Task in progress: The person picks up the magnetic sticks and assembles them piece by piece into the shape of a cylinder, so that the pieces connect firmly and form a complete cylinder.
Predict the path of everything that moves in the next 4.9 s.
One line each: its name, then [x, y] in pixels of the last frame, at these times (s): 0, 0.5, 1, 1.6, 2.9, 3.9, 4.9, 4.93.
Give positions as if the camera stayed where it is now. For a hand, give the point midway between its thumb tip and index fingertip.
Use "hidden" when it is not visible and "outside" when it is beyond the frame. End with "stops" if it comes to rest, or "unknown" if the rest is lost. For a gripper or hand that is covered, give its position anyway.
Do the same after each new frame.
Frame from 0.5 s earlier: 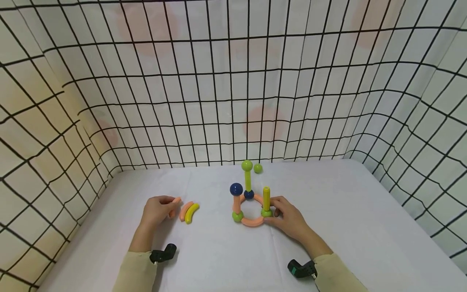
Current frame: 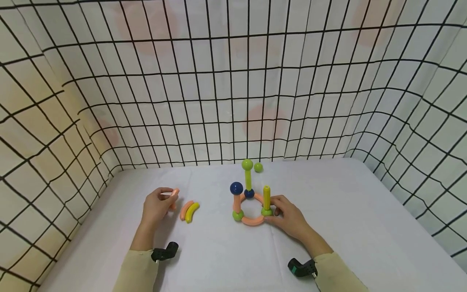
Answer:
pink curved magnetic stick: [174, 197] [187, 193] [208, 181] [228, 173] [234, 173] stops
left hand: [179, 193] [191, 185] [212, 176] [234, 169] [239, 170] [230, 200] [243, 212] [243, 212]

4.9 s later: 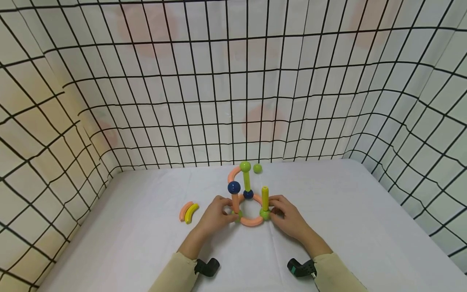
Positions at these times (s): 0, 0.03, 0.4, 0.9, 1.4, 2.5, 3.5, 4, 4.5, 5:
magnetic stick and ball frame: [249, 200] [249, 200] [246, 199] [244, 197] [243, 194] stops
pink curved magnetic stick: [233, 173] [233, 173] [233, 171] [236, 166] [240, 163] stops
left hand: [242, 212] [242, 212] [239, 208] [235, 202] [234, 196] stops
right hand: [269, 209] [269, 209] [266, 212] [261, 215] [256, 217] [268, 187] [263, 165] [261, 167] [260, 169] [265, 172]

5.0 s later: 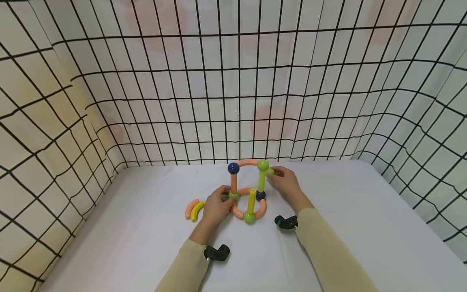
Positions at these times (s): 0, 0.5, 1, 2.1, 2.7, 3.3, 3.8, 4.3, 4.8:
green magnetic ball: [270, 172] [279, 170] [274, 170] [254, 186] [248, 191] stops
right hand: [272, 171] [281, 167] [275, 169] [255, 185] [250, 190] [255, 188] [268, 188] [263, 190] [263, 191]

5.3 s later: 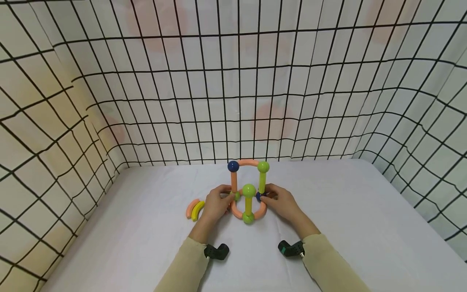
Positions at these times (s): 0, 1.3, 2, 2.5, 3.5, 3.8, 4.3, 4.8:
pink curved magnetic stick: [191, 207] [191, 207] [191, 207] [191, 207] [190, 207] [189, 207] [185, 201] [185, 192]
left hand: [238, 190] [197, 187] [194, 201] [192, 202] [195, 205] [196, 206] [191, 198] [190, 189]

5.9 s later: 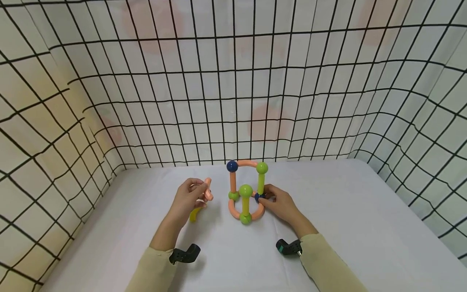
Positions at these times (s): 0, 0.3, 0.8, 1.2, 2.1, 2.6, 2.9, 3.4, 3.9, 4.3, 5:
pink curved magnetic stick: [207, 189] [217, 186] [229, 181] stops
left hand: [210, 182] [219, 179] [230, 175] [232, 174] [233, 174] [233, 175] [231, 175] [237, 187] [244, 202] [250, 211] [252, 216]

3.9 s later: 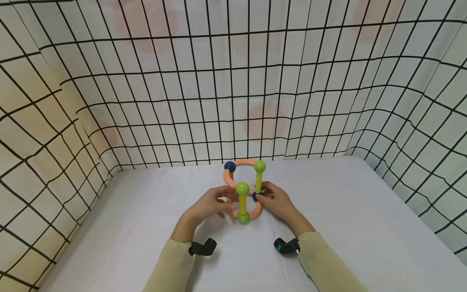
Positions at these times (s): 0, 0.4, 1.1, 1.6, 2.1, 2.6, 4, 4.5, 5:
magnetic stick and ball frame: [244, 192] [244, 192] [244, 192] [244, 190] [244, 187] [244, 184] stops
pink curved magnetic stick: [245, 162] [245, 162] [245, 162] [246, 162] [249, 160] [252, 158] stops
pink curved magnetic stick: [228, 180] [228, 180] [228, 179] [227, 177] [226, 172] [226, 166] [229, 160] stops
green magnetic ball: [242, 189] [242, 189] [242, 188] [240, 187] [236, 183] [232, 178] [227, 173] stops
left hand: [242, 202] [248, 210] [251, 215] [248, 213] [242, 208] [239, 202] [235, 196] stops

